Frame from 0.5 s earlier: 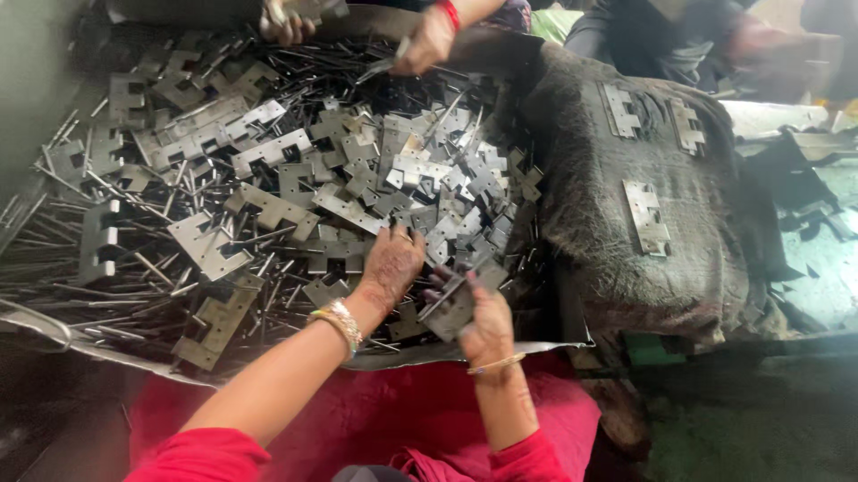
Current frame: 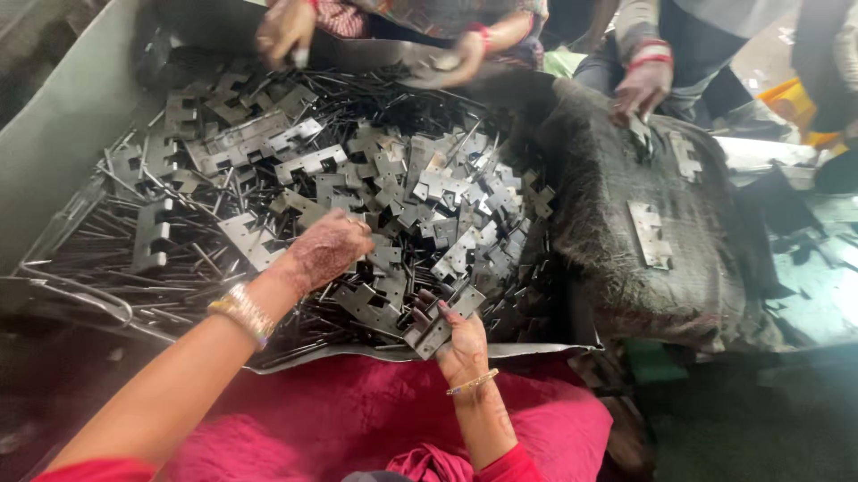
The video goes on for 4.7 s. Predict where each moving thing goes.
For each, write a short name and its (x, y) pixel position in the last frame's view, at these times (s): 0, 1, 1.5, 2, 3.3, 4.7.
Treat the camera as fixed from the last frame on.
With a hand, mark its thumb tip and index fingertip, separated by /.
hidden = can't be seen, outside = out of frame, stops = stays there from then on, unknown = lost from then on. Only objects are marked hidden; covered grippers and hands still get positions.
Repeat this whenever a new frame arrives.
steel hinge: (446, 321) (450, 310) (616, 246) (641, 228) (641, 228) hidden
steel hinge: hidden hidden hidden (435, 296) (488, 298) (407, 336)
left hand: (356, 249)/(360, 248) (435, 290)/(436, 266) (299, 230)/(297, 221) (389, 306)/(392, 295) (398, 266)/(395, 257) (386, 320)/(382, 310)
right hand: (444, 297)/(439, 287) (461, 326)/(465, 311) (604, 265)/(614, 258) (460, 285)/(449, 278) (498, 275)/(489, 264) (420, 339)/(418, 321)

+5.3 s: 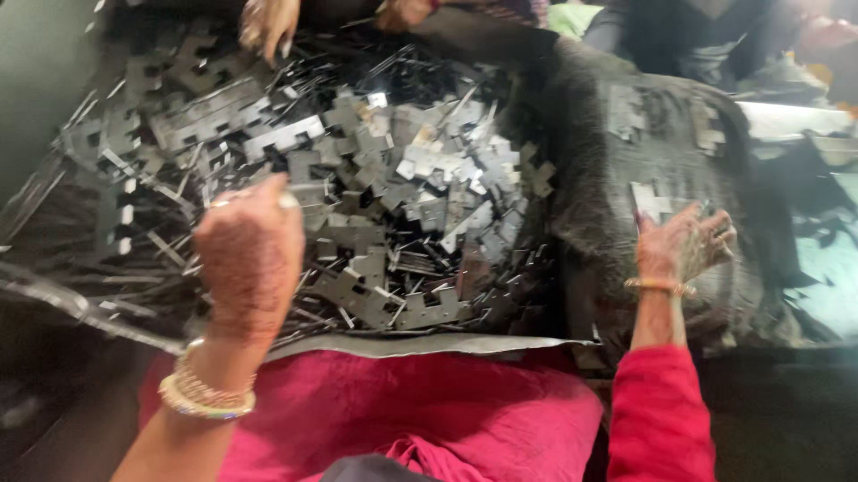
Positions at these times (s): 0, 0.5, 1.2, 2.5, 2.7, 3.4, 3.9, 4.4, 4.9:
steel hinge: (660, 209) (638, 221) (638, 221) hidden hidden hidden hidden hidden hidden
steel hinge: hidden hidden (401, 250) (415, 295) (368, 328) (659, 228) (659, 228) (659, 228) hidden
left hand: (290, 202)/(289, 190) (308, 304)/(302, 285) (360, 268)/(352, 262) (379, 314)/(378, 306) (354, 327)/(354, 313) (352, 257)/(347, 243) (262, 297)/(263, 279) (366, 263)/(369, 234) (352, 245)/(353, 240)
right hand: (624, 213)/(671, 211) (409, 255)/(406, 250) (422, 248)/(418, 247) (404, 279)/(414, 261) (382, 346)/(379, 319) (537, 233)/(526, 216) (438, 224)/(434, 220) (413, 248)/(415, 244) (412, 252)/(413, 250)

